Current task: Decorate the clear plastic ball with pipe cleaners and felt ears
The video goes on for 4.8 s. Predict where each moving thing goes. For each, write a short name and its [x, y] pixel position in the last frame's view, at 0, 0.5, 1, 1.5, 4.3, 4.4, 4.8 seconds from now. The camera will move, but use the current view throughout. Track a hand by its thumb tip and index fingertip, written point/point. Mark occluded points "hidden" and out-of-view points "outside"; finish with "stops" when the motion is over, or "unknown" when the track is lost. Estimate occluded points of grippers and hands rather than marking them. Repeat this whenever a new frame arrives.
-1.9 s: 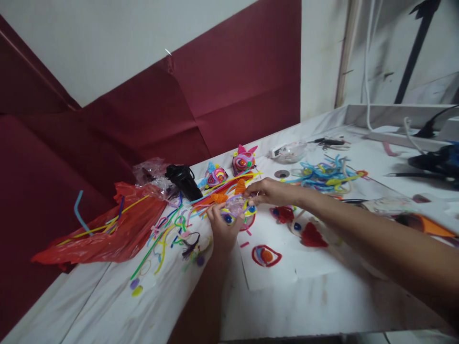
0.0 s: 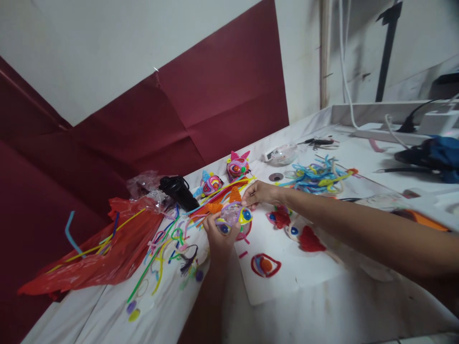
light purple pipe cleaner: [232, 208] [234, 205] [236, 202] [236, 203] [244, 186] [238, 188] [214, 189]
right hand: [239, 208]/[244, 205] [240, 209]/[244, 203] [241, 208]/[243, 206] [243, 205]/[240, 205] [238, 205]/[237, 200] [230, 201]/[232, 200] [206, 209]/[218, 203]

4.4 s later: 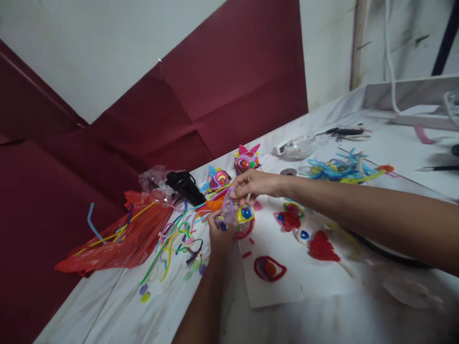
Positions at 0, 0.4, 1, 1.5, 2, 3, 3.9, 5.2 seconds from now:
clear plastic ball with orange ears and blue eyes: hidden [235, 218] [236, 217] [236, 217] [234, 216] [238, 219] [243, 235] [244, 237]
light purple pipe cleaner: [229, 197] [199, 199] [203, 119] [253, 234] [225, 283] [225, 283] hidden hidden
right hand: [233, 201]/[235, 199] [207, 208]/[219, 203] [237, 106]/[234, 123] [272, 206]/[265, 193] [242, 239]/[242, 210] [236, 247]/[244, 207] [242, 262]/[252, 217] [241, 266]/[253, 220]

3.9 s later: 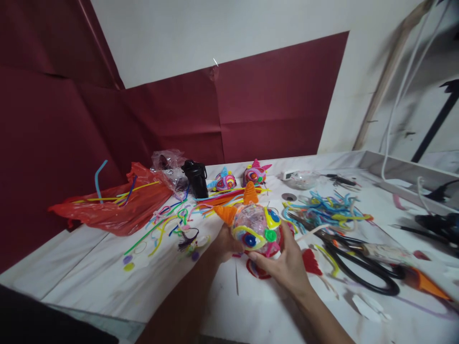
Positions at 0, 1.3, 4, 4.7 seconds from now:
clear plastic ball with orange ears and blue eyes: [255, 227] [256, 229] [270, 221] [264, 221]
left hand: [245, 250]/[249, 211] [246, 256]/[249, 209] [263, 236]/[247, 211] [270, 237]/[258, 210]
right hand: [248, 249]/[265, 216] [248, 252]/[266, 218] [259, 236]/[286, 212] [255, 241]/[276, 211]

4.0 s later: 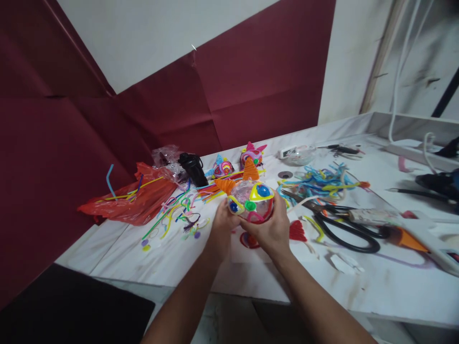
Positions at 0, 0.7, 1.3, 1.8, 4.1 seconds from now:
clear plastic ball with orange ears and blue eyes: [250, 200] [245, 200] [241, 200] [238, 200] [226, 196]
left hand: [238, 212]/[232, 193] [245, 212]/[240, 191] [241, 213]/[238, 190] [238, 216]/[239, 192] [226, 204]/[223, 188]
right hand: [241, 213]/[266, 189] [238, 218]/[258, 190] [246, 211]/[257, 193] [243, 212]/[254, 193] unknown

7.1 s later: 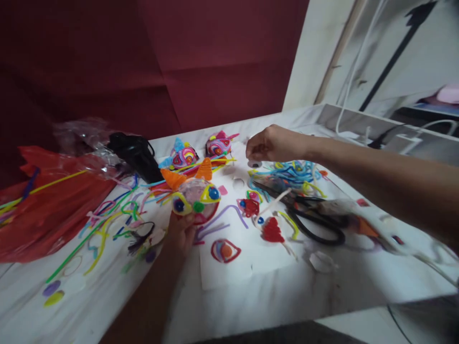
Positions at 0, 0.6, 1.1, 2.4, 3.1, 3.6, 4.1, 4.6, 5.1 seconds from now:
clear plastic ball with orange ears and blue eyes: [195, 200] [188, 204] [183, 207] [192, 208] [194, 195] [196, 182] stops
light purple pipe cleaner: [229, 206] [229, 206] hidden [242, 248] [249, 269] [248, 278] stops
left hand: [195, 211]/[188, 191] [191, 214]/[182, 188] [187, 215]/[181, 192] [196, 220]/[190, 196] [197, 203]/[187, 186] [200, 189]/[190, 175] [194, 191]/[184, 174] [191, 191]/[181, 175] [190, 193]/[172, 176]
right hand: [250, 156]/[248, 160] [284, 232]/[274, 237] unknown

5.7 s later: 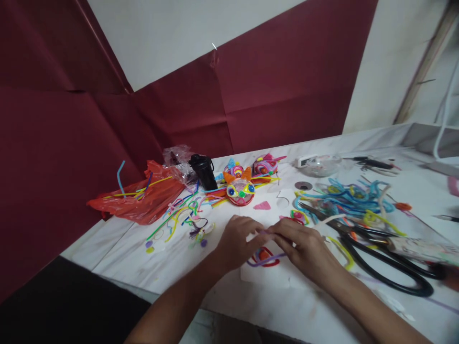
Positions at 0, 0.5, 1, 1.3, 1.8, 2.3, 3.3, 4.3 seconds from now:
light purple pipe cleaner: [273, 258] [270, 254] [282, 257] [266, 249] [267, 226] stops
left hand: [265, 232]/[264, 232] [238, 228]/[240, 239] [231, 232]/[231, 240] [229, 222]/[232, 231] [234, 200]/[232, 187] [235, 197]/[235, 185] [236, 196]/[236, 187] [241, 201]/[230, 186]
right hand: [273, 233]/[266, 240] [268, 235]/[269, 239] [267, 246]/[271, 255] [267, 249]/[279, 258] [260, 198]/[254, 193] [248, 189]/[241, 185] [249, 191]/[243, 186] [247, 186]/[246, 182]

